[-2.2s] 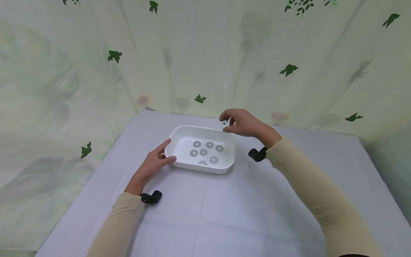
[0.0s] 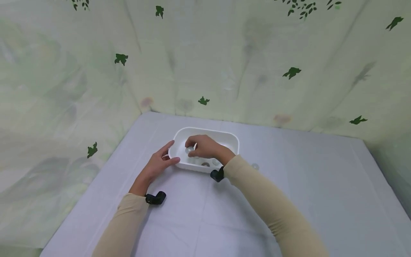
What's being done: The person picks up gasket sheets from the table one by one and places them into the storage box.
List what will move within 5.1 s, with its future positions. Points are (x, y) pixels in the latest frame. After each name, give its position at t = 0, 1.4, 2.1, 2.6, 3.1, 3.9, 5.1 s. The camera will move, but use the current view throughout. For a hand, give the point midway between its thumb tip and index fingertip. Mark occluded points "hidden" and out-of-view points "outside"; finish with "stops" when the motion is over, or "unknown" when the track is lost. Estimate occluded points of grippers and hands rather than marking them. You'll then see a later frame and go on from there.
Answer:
silver metal ring gasket: (189, 151) (190, 155) (191, 161) stops
right hand: (181, 152) (183, 157) (191, 152) (230, 154) (250, 160) (249, 167) (248, 166)

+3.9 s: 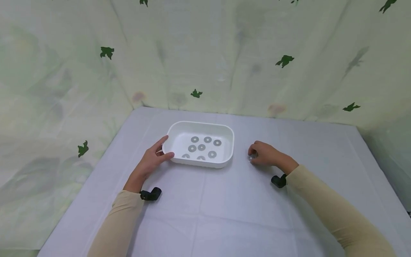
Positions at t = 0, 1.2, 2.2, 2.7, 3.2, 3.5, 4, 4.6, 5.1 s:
silver metal ring gasket: (250, 158) (250, 157) (249, 152) (233, 129) (209, 126) (198, 129) (186, 135) (183, 137) (182, 137)
right hand: (244, 159) (243, 159) (242, 153) (225, 131) (201, 128) (190, 132) (178, 136) (175, 138) (174, 139)

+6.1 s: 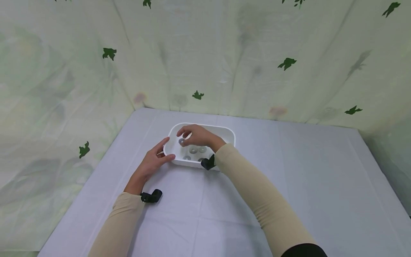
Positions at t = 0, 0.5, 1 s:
silver metal ring gasket: (182, 142) (179, 150) (179, 150)
right hand: (174, 140) (185, 139) (236, 148)

